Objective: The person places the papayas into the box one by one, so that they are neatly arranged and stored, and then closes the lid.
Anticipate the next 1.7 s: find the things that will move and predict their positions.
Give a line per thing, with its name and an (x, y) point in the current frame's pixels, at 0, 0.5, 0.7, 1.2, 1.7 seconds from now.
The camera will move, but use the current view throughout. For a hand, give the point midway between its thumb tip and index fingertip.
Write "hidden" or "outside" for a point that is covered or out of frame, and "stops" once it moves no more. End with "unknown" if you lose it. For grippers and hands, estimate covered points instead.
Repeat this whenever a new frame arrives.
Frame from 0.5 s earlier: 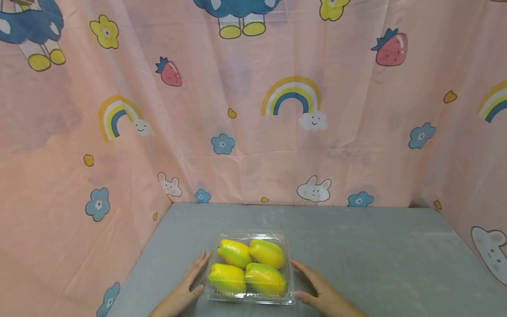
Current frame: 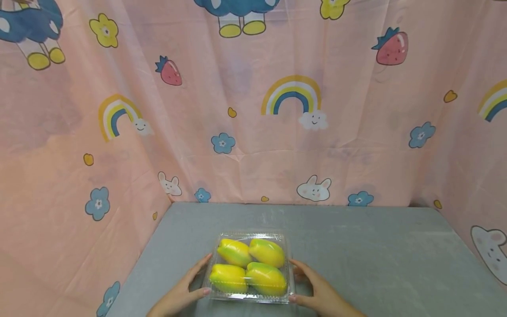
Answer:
clear plastic clamshell box: (250, 267) (250, 267) (250, 266) (250, 267) (253, 254)
left hand: (219, 266) (219, 270) (219, 273) (220, 273) (225, 258)
right hand: (295, 275) (295, 275) (295, 276) (295, 277) (296, 262)

